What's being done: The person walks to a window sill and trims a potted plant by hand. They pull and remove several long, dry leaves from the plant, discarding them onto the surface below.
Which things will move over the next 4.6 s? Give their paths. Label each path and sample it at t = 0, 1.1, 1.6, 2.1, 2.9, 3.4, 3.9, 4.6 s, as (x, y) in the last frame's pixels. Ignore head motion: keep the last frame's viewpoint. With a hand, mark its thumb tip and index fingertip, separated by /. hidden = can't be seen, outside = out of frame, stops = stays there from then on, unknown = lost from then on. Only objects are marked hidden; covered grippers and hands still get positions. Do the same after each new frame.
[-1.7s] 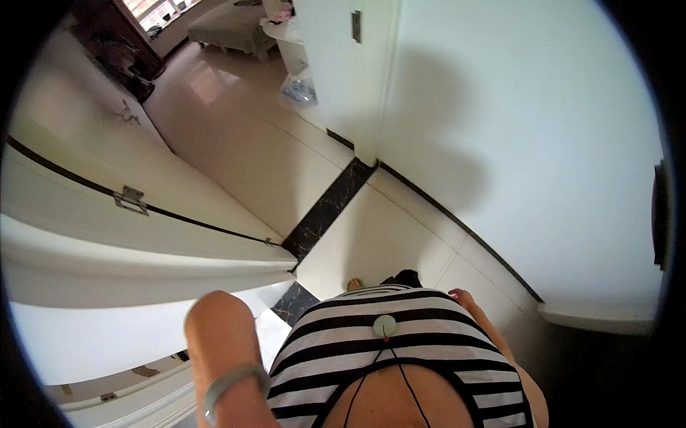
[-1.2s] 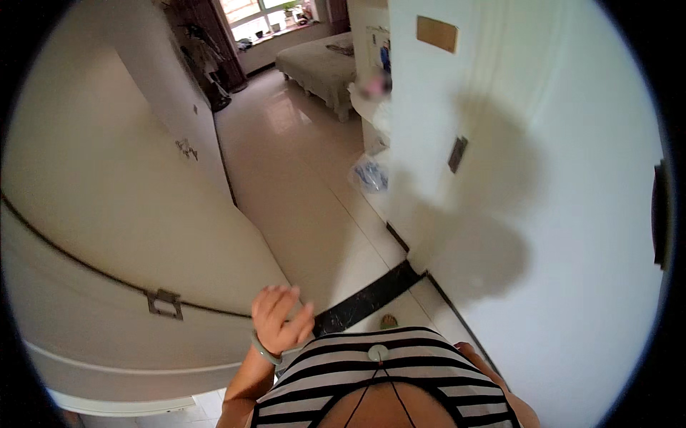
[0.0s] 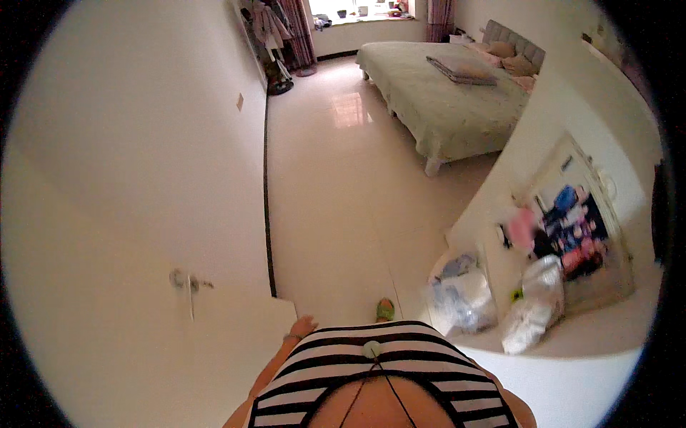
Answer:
left hand: (320, 327)/(317, 321) (288, 182)/(286, 185) (300, 198)/(299, 202) (281, 136)/(281, 139) (292, 98)/(292, 101) (288, 78)/(288, 80) (298, 69)/(298, 71) (314, 54)/(314, 56)
right hand: (445, 358)/(445, 358) (416, 202)/(417, 203) (353, 78)/(351, 81) (307, 30)/(303, 33) (320, 9)/(317, 10) (314, 3)/(310, 3) (360, 44)/(362, 45) (366, 39)/(368, 41)

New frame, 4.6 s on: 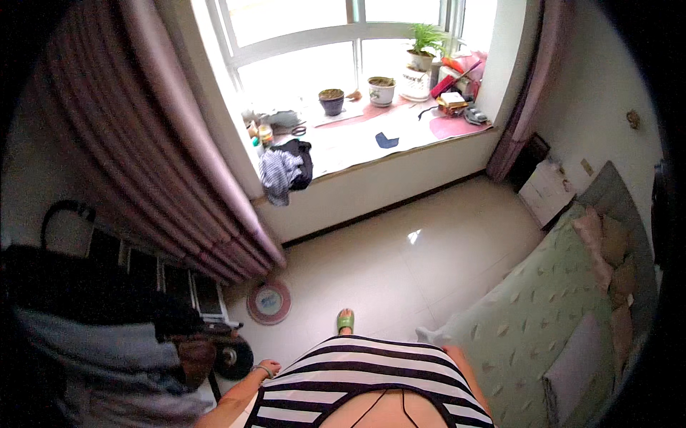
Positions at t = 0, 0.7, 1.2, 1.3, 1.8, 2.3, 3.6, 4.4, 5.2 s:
stack of yellow and white packets: (452, 102) (452, 102) (452, 102) (452, 102) (452, 102) (452, 102) (456, 115) stops
left hand: (283, 364)/(282, 364) (291, 282)/(292, 285) (336, 259)/(335, 262) (342, 253)/(340, 256) (353, 201)/(352, 205) (365, 172)/(366, 176) (423, 176)/(422, 180) (456, 107)/(447, 105) (458, 111)/(446, 116)
right hand: (436, 354)/(437, 353) (432, 323)/(433, 324) (462, 254)/(462, 255) (463, 244)/(463, 245) (461, 202)/(460, 203) (463, 176)/(462, 177) (461, 129)/(458, 131) (461, 128)/(457, 129) (482, 121)/(487, 116)

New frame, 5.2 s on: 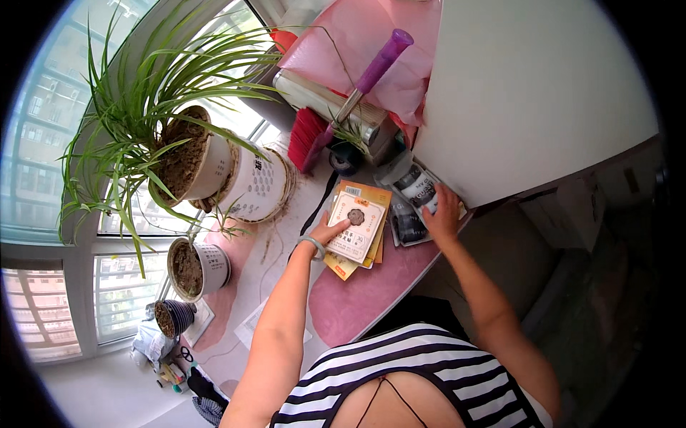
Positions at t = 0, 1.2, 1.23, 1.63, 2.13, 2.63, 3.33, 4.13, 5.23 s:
stack of yellow and white packets: (356, 227) (389, 222) (393, 217) (420, 232) (390, 206) (398, 207) stops
clear plastic pouches with black contents: (418, 196) (456, 202) (461, 202) (411, 192) (409, 170) (403, 173) (421, 176) stops
red brush with purple handle: (341, 112) (341, 112) (341, 112) (341, 112) (341, 112) (341, 112) (354, 133) (334, 167) (302, 247)
left hand: (347, 221)/(330, 214) (377, 219)/(368, 217) (384, 215)/(372, 214) (393, 200)/(406, 199) (379, 202)/(408, 193) (348, 272)/(329, 265) (330, 342)/(291, 332) stops
right hand: (421, 210)/(435, 187) (453, 228)/(466, 202) (464, 233)/(476, 204) (428, 207)/(423, 172) (416, 197)/(409, 165) (394, 196)/(369, 176) (390, 129)/(389, 117) (359, 195)/(355, 169) (312, 63)/(300, 26)

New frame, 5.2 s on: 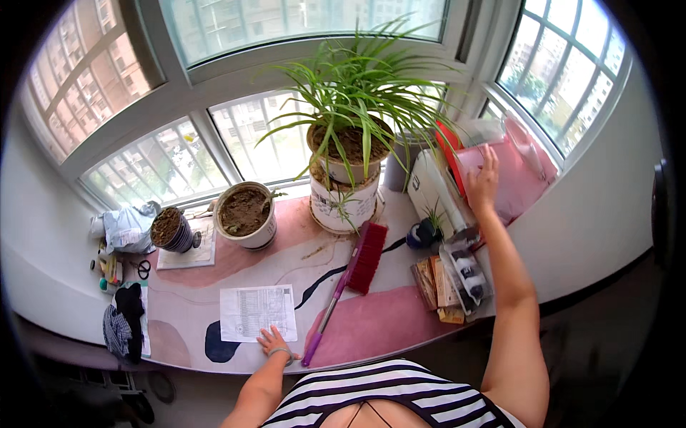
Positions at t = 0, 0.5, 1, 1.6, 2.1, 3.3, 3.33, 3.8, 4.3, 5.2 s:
long thin plant stem with leafy tuft: (450, 160) (468, 149) (398, 34) (324, 29) (259, 22) (287, 76) (286, 76) (272, 25) (289, 22) (300, 53)
left hand: (300, 358)/(270, 326) (282, 320)/(270, 302) (309, 149)/(302, 120) (347, 37)/(326, 35) (255, 24)/(261, 30) (289, 82)/(296, 79) (285, 81)/(292, 77) (268, 29)/(274, 28) (283, 31)/(288, 27) (290, 45)/(294, 47)
right hand: (473, 168)/(485, 146) (479, 136)/(482, 142) (403, 26)/(405, 37) (323, 8)/(327, 32) (348, 46)/(336, 40) (340, 65)/(341, 52) (339, 66)/(340, 52) (340, 77)/(349, 65) (335, 90)/(333, 83) (321, 82)/(327, 77)

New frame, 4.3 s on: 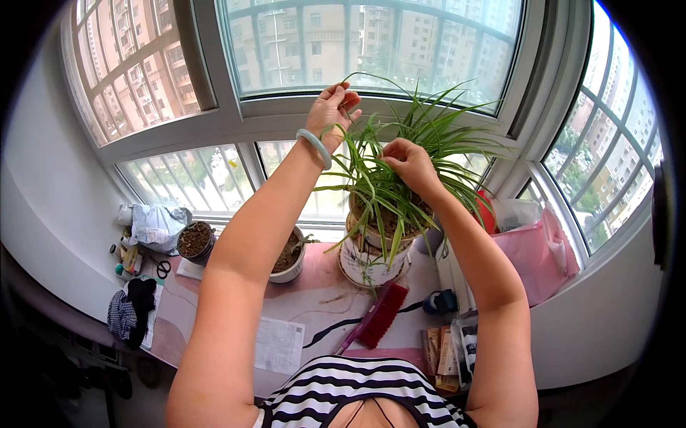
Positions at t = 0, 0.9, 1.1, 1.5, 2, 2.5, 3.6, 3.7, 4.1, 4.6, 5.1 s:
long thin plant stem with leafy tuft: (348, 78) (355, 116) (371, 157) (371, 182) (390, 240) (324, 330) hidden hidden hidden hidden hidden
left hand: (341, 88)/(346, 85) (346, 106)/(350, 107) (359, 129)/(339, 111) (349, 165)/(336, 135) (355, 155)/(343, 117) (357, 166)/(350, 123) (300, 151)/(304, 145) (313, 152)/(316, 145) (352, 156)/(362, 153) (369, 187)/(356, 164) (366, 202)/(350, 176)
right hand: (384, 161)/(383, 152) (372, 153)/(379, 149) (371, 159)/(377, 153) (375, 186)/(379, 182) (402, 242)/(408, 237) (369, 321)/(370, 313) (385, 152)/(383, 150) (380, 163)/(372, 156) (365, 173)/(365, 163) (397, 198)/(390, 189) (404, 243)/(402, 233)

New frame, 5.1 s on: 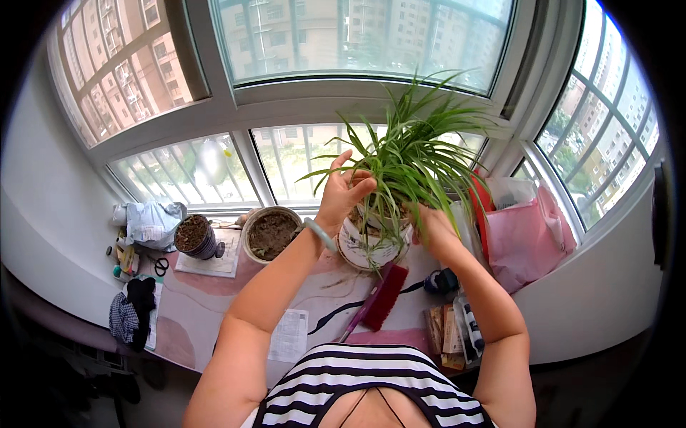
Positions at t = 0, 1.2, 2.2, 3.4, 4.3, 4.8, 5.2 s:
left hand: (374, 181)/(355, 157) (356, 170)/(339, 165) (378, 144)/(366, 123) (318, 169)/(327, 159) (364, 186)/(366, 171) (363, 158)/(359, 153) (359, 149)/(357, 153)
right hand: (410, 223)/(407, 213) (461, 235)/(459, 239) (308, 228)/(305, 226) (361, 161)/(356, 155) (351, 163)/(354, 156) (399, 146)/(404, 139) (400, 238)/(397, 234)

